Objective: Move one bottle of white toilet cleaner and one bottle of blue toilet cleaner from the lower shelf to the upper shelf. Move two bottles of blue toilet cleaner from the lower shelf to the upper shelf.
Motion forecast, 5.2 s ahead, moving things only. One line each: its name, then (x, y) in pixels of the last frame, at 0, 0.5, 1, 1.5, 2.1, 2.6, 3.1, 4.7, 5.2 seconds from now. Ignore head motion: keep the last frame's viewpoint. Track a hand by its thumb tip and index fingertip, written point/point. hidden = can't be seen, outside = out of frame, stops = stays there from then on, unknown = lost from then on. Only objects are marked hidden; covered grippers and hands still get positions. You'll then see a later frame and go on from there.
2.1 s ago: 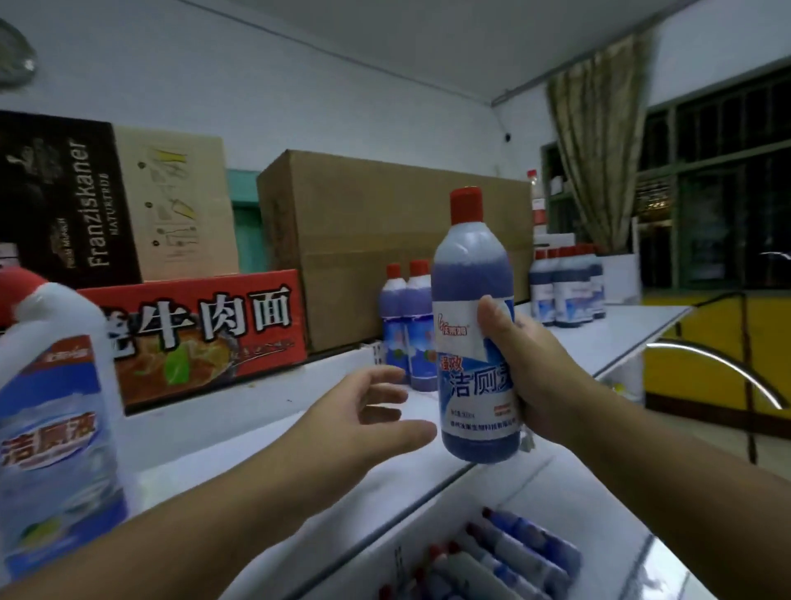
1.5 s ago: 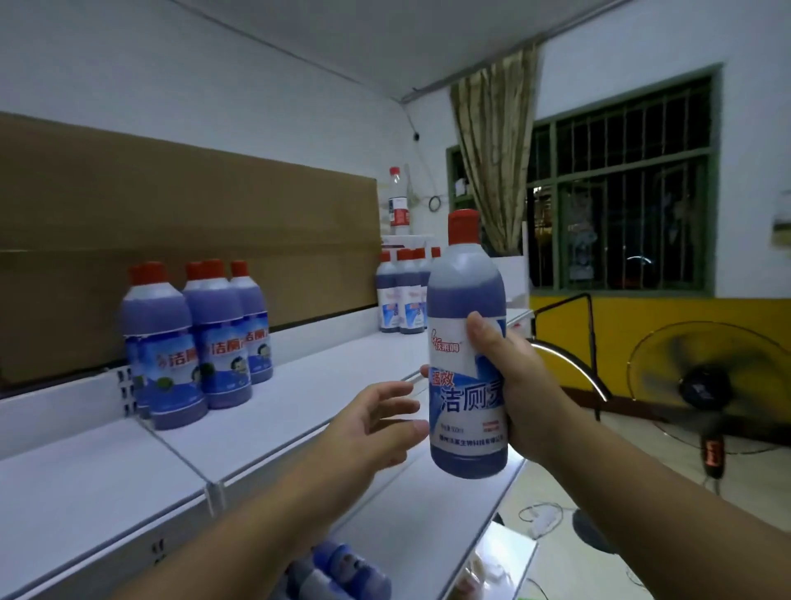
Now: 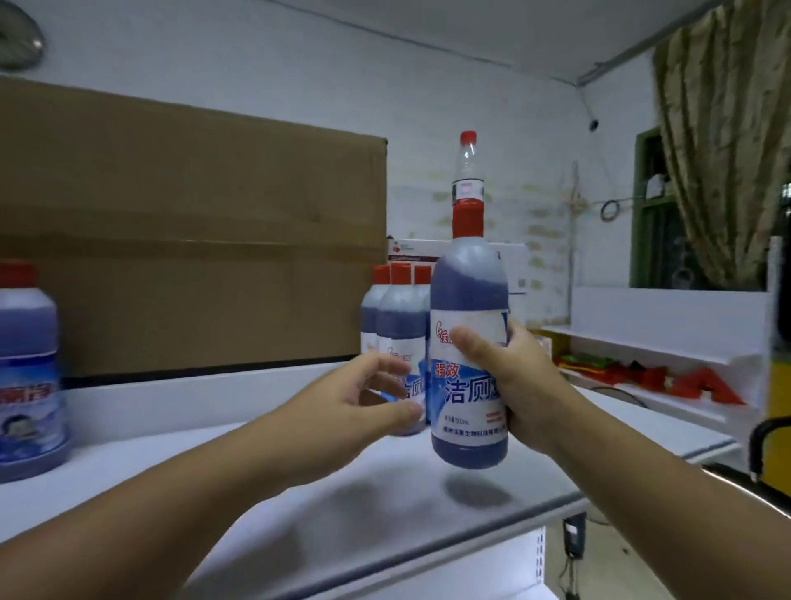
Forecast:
blue cleaner bottle with white label: (468, 340) (439, 327) (436, 356) (422, 357) (423, 355) stops
left hand: (433, 402)/(426, 371) (420, 414)/(413, 383) (429, 471)/(408, 420) (432, 468)/(406, 416) (411, 476)/(394, 427) (369, 439)/(363, 431) outside outside unknown
right hand: (441, 341)/(444, 307) (435, 326)/(421, 314) (450, 367)/(439, 328) (417, 397)/(430, 339) (419, 393)/(436, 345) (452, 338)/(463, 311) outside outside unknown

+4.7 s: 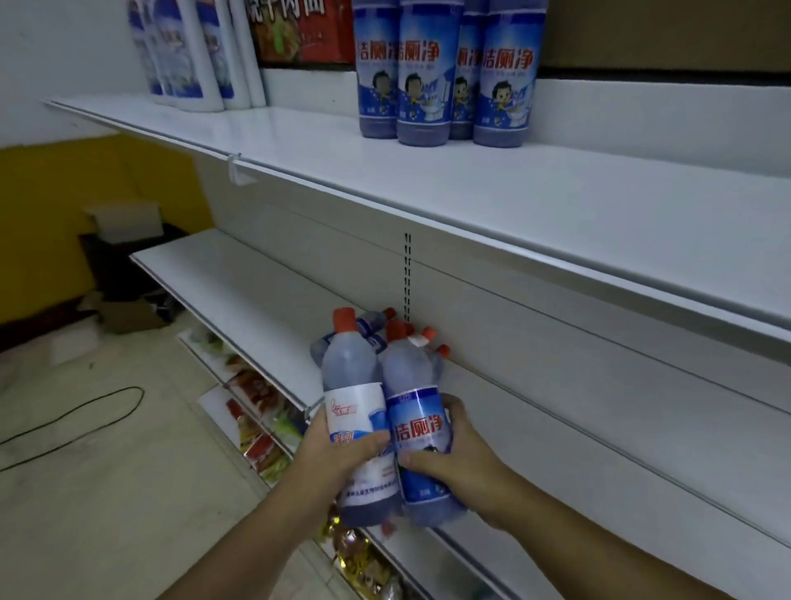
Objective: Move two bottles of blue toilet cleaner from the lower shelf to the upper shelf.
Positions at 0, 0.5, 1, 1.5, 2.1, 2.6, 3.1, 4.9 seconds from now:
blue cleaner bottle with white label: (358, 418) (136, 343) hidden hidden hidden hidden hidden hidden
blue cleaner bottle with cartoon label: (420, 427) (376, 357) hidden hidden hidden hidden hidden outside
left hand: (390, 439)/(374, 405) (132, 464)/(271, 280) unknown
right hand: (393, 459)/(415, 402) (333, 433)/(353, 301) unknown

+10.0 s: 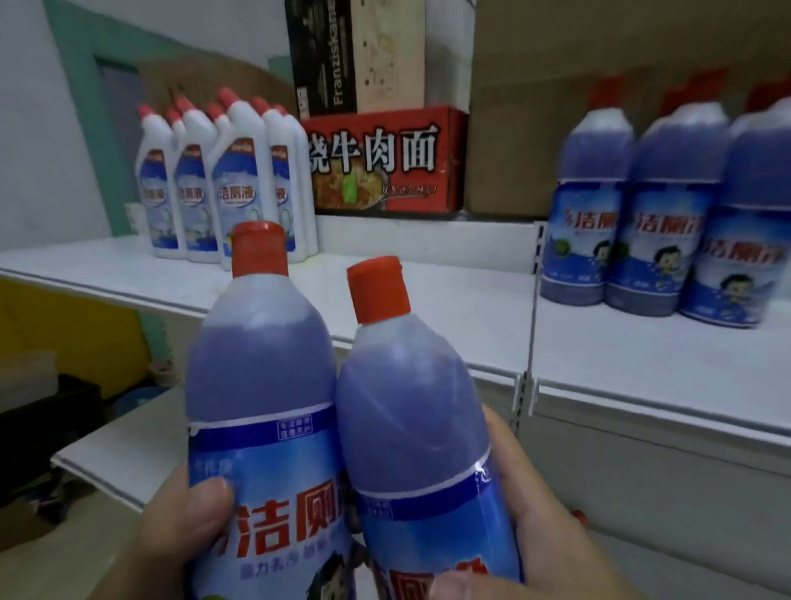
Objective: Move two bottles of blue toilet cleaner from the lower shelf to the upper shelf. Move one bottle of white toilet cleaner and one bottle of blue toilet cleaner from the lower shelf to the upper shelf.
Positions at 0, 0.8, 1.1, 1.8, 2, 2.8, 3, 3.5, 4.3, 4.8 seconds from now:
blue cleaner bottle with cartoon label: (450, 414) (598, 161) (588, 202) (588, 205) (586, 211) (573, 217) (573, 217) (573, 217) (573, 217) hidden
blue cleaner bottle with cartoon label: (542, 449) outside (782, 154) (708, 204) (700, 207) (678, 219) (678, 219) (678, 219) (678, 219) hidden
white angled-neck toilet cleaner bottle: (579, 551) (579, 551) (579, 551) (579, 551) (579, 551) (579, 551) (579, 551) outside (746, 590) outside

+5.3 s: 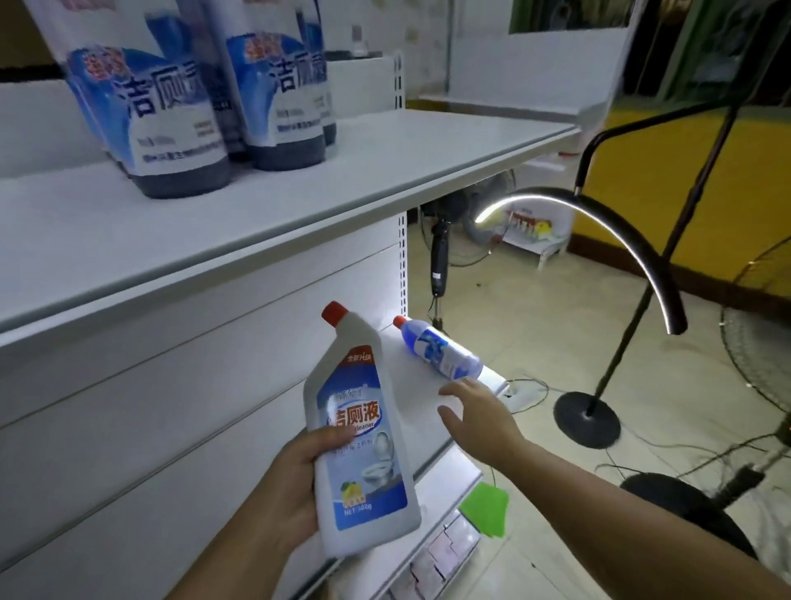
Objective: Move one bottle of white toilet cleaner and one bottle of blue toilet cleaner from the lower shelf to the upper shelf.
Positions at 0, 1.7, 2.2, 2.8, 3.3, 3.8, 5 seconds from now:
white angled-neck toilet cleaner bottle: (358, 439) (257, 3) outside outside hidden hidden hidden
blue cleaner bottle with white label: (439, 350) outside (368, 3) outside hidden hidden hidden

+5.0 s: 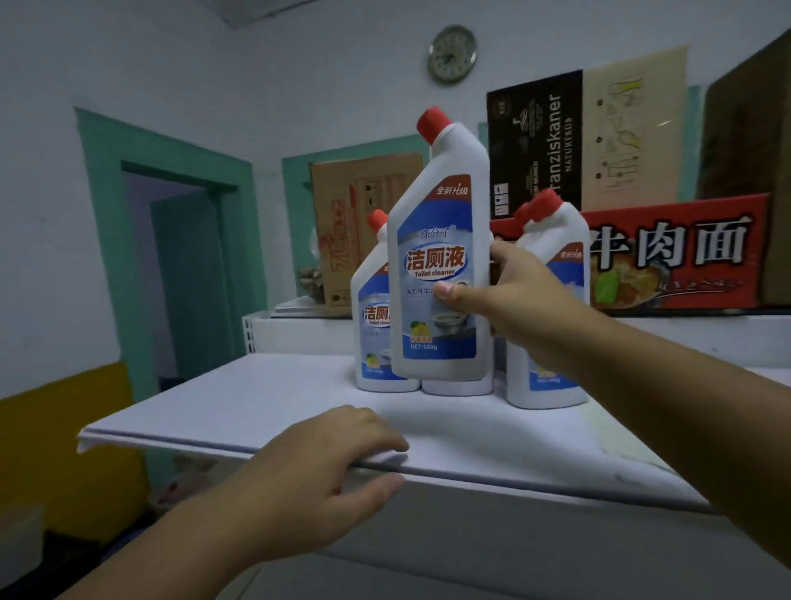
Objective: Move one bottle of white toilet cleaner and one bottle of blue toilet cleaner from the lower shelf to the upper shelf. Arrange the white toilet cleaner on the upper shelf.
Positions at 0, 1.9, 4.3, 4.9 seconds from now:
white angled-neck toilet cleaner bottle: (440, 257) (382, 318) stops
left hand: (411, 476)/(419, 445) (369, 287)/(373, 268) (351, 304)/(344, 292) unknown
right hand: (432, 283)/(445, 251) (396, 177)/(398, 182) (408, 196)/(401, 177) (518, 285)/(558, 192)

